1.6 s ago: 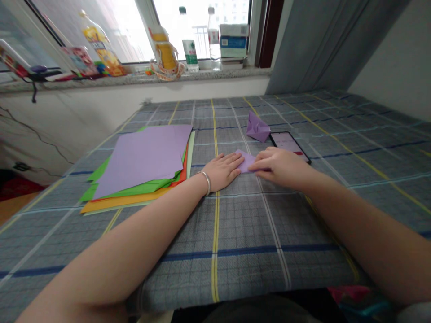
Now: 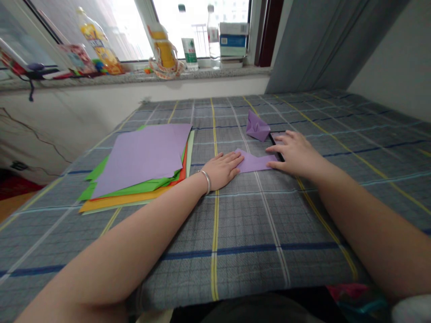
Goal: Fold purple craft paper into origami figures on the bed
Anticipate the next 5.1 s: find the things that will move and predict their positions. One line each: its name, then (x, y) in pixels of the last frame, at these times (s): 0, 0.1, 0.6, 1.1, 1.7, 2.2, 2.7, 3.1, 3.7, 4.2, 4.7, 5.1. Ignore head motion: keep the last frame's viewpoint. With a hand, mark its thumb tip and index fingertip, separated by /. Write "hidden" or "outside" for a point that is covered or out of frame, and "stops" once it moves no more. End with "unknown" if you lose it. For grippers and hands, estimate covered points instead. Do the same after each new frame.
left hand: (239, 170)/(244, 157) (239, 170)/(244, 157) (239, 170)/(244, 157) (239, 170)/(243, 158) (234, 168)/(241, 160) (233, 168)/(240, 160) (232, 171)/(232, 157) (230, 176)/(232, 162) (224, 174)/(216, 171) (226, 177)/(215, 171) (215, 179)/(213, 172) (219, 175)/(216, 171)
right hand: (266, 163)/(268, 151) (266, 165)/(267, 148) (273, 158)/(268, 145) (268, 168)/(261, 155) (272, 172)/(268, 164) (281, 168)/(277, 166) (247, 173)/(245, 170) (254, 168)/(249, 170) (245, 175)/(230, 177) (243, 175)/(224, 177) (251, 175)/(233, 178) (260, 173)/(251, 175)

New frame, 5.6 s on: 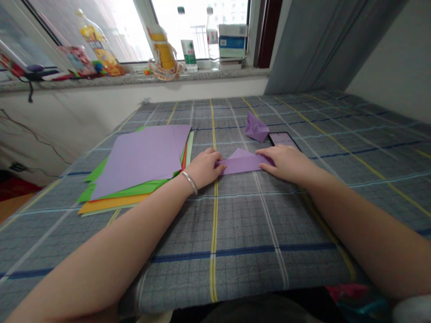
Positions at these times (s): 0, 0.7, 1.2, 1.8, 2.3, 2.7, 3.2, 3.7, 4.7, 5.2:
left hand: (224, 166)/(221, 166) (237, 175)/(242, 164) (239, 181)/(242, 163) (238, 180)/(241, 163) (238, 178)/(239, 171) (235, 164)/(231, 164) (240, 162)/(237, 162) (239, 164)/(237, 164) (233, 158)/(231, 160) (235, 160)/(234, 161)
right hand: (259, 165)/(256, 154) (257, 169)/(256, 170) (264, 169)/(262, 167) (269, 178)/(259, 167) (258, 177)/(250, 168) (255, 164)/(253, 164) (249, 163)/(247, 163) (251, 162)/(249, 163) (268, 152)/(264, 152) (261, 158)/(260, 158)

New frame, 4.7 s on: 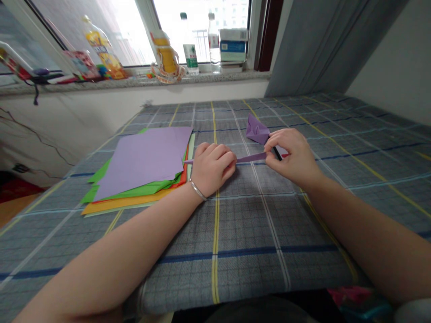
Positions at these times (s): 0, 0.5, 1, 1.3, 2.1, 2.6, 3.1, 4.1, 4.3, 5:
partly folded light purple paper: (239, 160) (240, 161) (242, 162) (235, 155) (239, 163) (238, 158) (242, 152) (241, 146) (242, 141) (246, 164)
left hand: (235, 160)/(233, 162) (237, 162)/(235, 162) (239, 165)/(238, 166) (229, 157)/(229, 159) (233, 165)/(232, 167) (223, 161)/(221, 161) (216, 158)/(214, 158) unknown
right hand: (269, 154)/(265, 154) (262, 160)/(261, 159) (255, 164)/(254, 167) (263, 159)/(262, 161) (248, 166)/(245, 168) (261, 156)/(257, 159) (272, 146)/(269, 147) (265, 156)/(263, 157) (268, 153)/(265, 139) (269, 153)/(263, 146)

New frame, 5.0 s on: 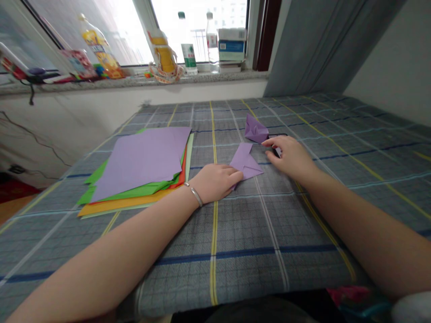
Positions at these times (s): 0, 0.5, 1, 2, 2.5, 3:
left hand: (235, 185)/(239, 180) (243, 188)/(250, 182) (244, 188)/(244, 182) (236, 177)/(237, 174) (229, 188)/(236, 174) (227, 187)/(231, 180)
right hand: (267, 153)/(261, 146) (260, 161)/(259, 162) (258, 172)/(255, 172) (253, 184)/(235, 177) (247, 186)/(237, 182) (237, 184)/(238, 183)

